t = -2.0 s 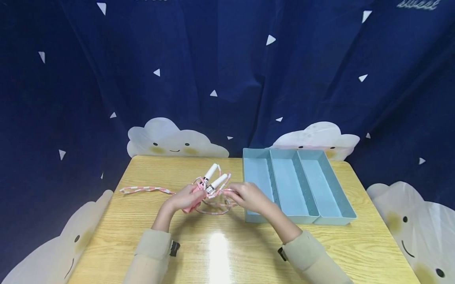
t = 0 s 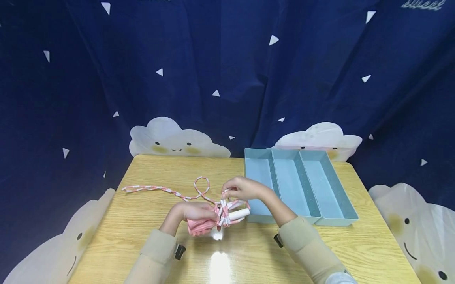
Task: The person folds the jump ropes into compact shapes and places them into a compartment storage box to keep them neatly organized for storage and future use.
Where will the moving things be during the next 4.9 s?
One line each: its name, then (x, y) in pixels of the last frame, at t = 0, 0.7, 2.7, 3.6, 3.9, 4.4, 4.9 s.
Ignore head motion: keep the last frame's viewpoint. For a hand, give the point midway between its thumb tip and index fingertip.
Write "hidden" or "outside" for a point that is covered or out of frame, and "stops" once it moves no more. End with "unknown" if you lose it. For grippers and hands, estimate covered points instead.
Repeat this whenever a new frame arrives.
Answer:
pink and white beaded jump rope: (222, 214) (223, 215) (213, 195) (208, 186) (207, 183) (206, 182) (205, 181)
left hand: (220, 226) (219, 226) (210, 207) (208, 197) (207, 196) stops

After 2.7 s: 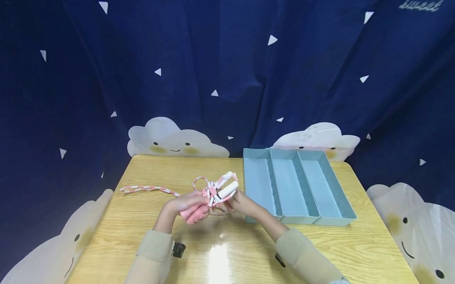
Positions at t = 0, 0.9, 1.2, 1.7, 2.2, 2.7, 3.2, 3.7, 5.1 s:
pink and white beaded jump rope: (212, 195) (207, 186) (206, 184) (205, 182) (204, 181) (201, 179) (201, 180) (203, 183) (215, 205)
left hand: (209, 207) (207, 198) (206, 196) (205, 194) (205, 193) (202, 192) (202, 193) (203, 195) (210, 216)

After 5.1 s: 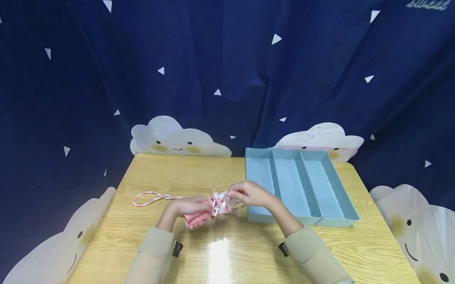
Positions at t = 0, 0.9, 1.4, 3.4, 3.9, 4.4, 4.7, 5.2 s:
pink and white beaded jump rope: (218, 204) (221, 211) (223, 214) (220, 206) (219, 200) (218, 196) (217, 191) (215, 186)
left hand: (212, 215) (218, 223) (218, 226) (215, 219) (214, 214) (213, 209) (212, 205) (213, 200)

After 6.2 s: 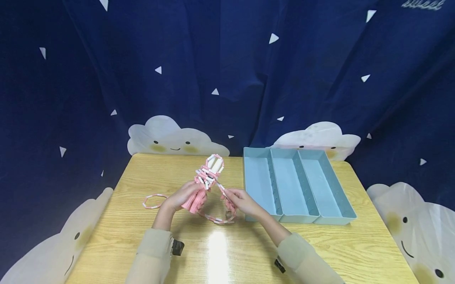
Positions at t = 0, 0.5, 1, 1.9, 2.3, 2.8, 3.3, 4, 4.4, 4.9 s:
pink and white beaded jump rope: (206, 177) (207, 177) (206, 178) (205, 176) (204, 176) (205, 179) (209, 186) (215, 201) (219, 208) (221, 215)
left hand: (206, 193) (207, 191) (206, 192) (205, 190) (204, 191) (205, 193) (207, 200) (209, 213) (213, 220) (215, 227)

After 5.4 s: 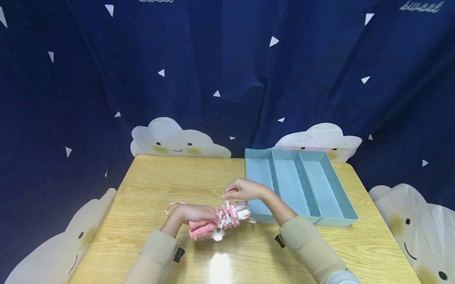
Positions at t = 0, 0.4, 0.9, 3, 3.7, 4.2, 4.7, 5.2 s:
pink and white beaded jump rope: (225, 217) (227, 216) (227, 214) (219, 195) (217, 186) (215, 181) (213, 179) (211, 178)
left hand: (220, 228) (221, 228) (217, 228) (215, 210) (215, 202) (215, 199) (215, 196) (214, 194)

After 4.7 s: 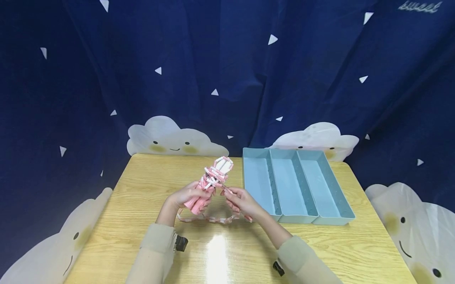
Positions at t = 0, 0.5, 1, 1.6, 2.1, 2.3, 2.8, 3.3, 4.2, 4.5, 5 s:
pink and white beaded jump rope: (211, 179) (209, 177) (208, 176) (207, 176) (207, 177) (209, 178) (213, 184) (213, 186) (212, 191) stops
left hand: (213, 195) (212, 194) (212, 193) (210, 193) (210, 193) (211, 194) (213, 200) (212, 202) (210, 207) stops
right hand: (225, 195) (226, 194) (230, 198) (230, 200) (230, 199) (232, 198) (232, 198) (234, 198) stops

